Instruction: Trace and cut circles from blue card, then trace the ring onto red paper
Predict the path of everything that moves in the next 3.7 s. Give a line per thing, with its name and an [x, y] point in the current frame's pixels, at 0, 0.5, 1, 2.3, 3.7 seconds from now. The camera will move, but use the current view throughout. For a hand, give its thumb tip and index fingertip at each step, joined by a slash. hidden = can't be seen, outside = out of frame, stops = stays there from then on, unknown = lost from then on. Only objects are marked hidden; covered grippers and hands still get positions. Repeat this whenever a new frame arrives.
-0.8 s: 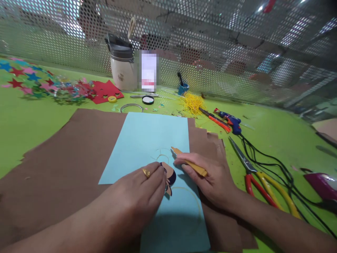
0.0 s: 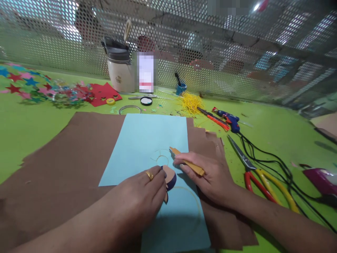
yellow pen: [187, 162] [186, 163] [186, 163] [194, 159] [190, 165]
left hand: [160, 190]/[169, 186] [162, 190]/[165, 188] [159, 196]/[170, 188] [155, 198]/[167, 191] [160, 194]/[166, 191]
right hand: [184, 169]/[174, 161] [182, 170]/[173, 163] [182, 170]/[172, 165] [190, 158]/[184, 160] [186, 164]/[181, 169]

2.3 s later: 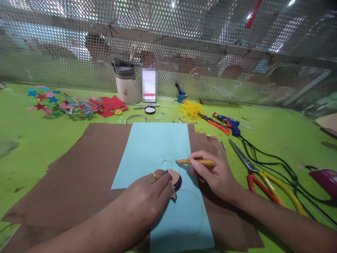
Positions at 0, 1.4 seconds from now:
right hand: [192, 161]/[188, 163] [189, 167]/[185, 171]

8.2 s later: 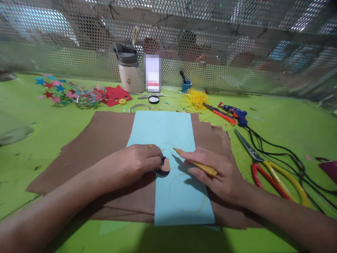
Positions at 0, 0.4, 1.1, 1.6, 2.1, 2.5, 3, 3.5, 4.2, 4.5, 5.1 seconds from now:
yellow pen: [195, 162] [195, 164] [189, 165] [189, 166] [190, 166] [190, 166] [191, 168] [193, 172] [197, 158] [191, 156] [188, 154]
right hand: [192, 171]/[182, 159] [191, 167]/[183, 162] [185, 169]/[177, 164] [184, 169]/[177, 164] [185, 170]/[178, 165] [185, 170]/[178, 164] [187, 172]/[180, 168] [189, 175]/[181, 173] [194, 164]/[185, 155] [190, 166]/[179, 158] [186, 165]/[176, 155]

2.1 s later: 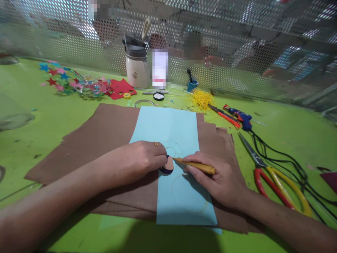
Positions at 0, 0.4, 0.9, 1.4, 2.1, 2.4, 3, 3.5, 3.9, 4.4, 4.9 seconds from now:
yellow pen: [195, 165] [195, 166] [196, 167] [198, 172] [203, 158] [196, 156] [193, 153] [194, 154] [198, 151] [197, 151] [195, 152]
navy and tan paper cutout template: [167, 164] [167, 165] [167, 165] [167, 165] hidden hidden hidden [160, 157] [164, 151] [165, 155] [154, 131]
right hand: [190, 169]/[183, 163] [189, 169]/[183, 163] [192, 171]/[184, 167] [194, 175]/[186, 172] [199, 164]/[190, 154] [194, 165]/[184, 156] [191, 164]/[181, 153] [191, 166]/[182, 155] [195, 159]/[186, 152] [194, 161]/[185, 152] [193, 163]/[184, 155]

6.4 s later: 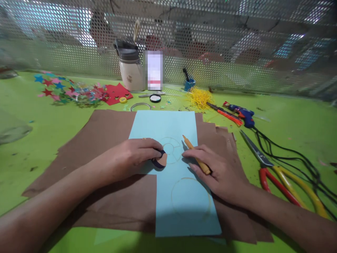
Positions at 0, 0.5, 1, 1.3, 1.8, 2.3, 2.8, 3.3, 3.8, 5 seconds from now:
yellow pen: [196, 155] [195, 156] [195, 156] [196, 156] [189, 165] [187, 166] [187, 167] [188, 174] [194, 171] [195, 151]
navy and tan paper cutout template: [160, 159] [160, 159] [162, 160] [161, 160] [162, 160] [162, 161] [162, 161] [162, 161] [162, 162] [150, 138]
left hand: [152, 159]/[163, 161] [152, 157]/[163, 160] [153, 158]/[162, 162] [152, 161]/[163, 163] [151, 163]/[161, 164] [153, 164]/[161, 165] [154, 165]/[162, 165] [153, 163]/[162, 165] [153, 163]/[162, 165] [142, 136]/[151, 137]
right hand: [194, 165]/[183, 157] [193, 167]/[183, 157] [193, 167]/[183, 158] [194, 167]/[182, 154] [185, 170]/[176, 162] [182, 170]/[173, 162] [182, 172]/[173, 164] [184, 179]/[173, 172] [190, 177]/[179, 169] [192, 163]/[182, 151]

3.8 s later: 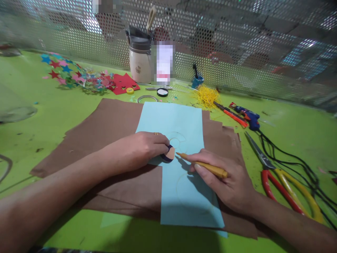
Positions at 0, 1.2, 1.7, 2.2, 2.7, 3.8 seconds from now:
yellow pen: [202, 164] [202, 147] [207, 147] [204, 148] [208, 146] [203, 151]
navy and tan paper cutout template: [168, 154] [159, 129] [162, 144] [163, 139] [169, 152] [168, 153]
left hand: [159, 155]/[168, 158] [151, 127]/[160, 129] [156, 140]/[164, 145] [155, 136]/[165, 140] [160, 155]/[171, 155] [157, 157]/[166, 157]
right hand: [198, 170]/[187, 161] [198, 158]/[189, 146] [201, 158]/[190, 149] [199, 159]/[188, 148] [203, 153]/[195, 134] [199, 158]/[190, 147]

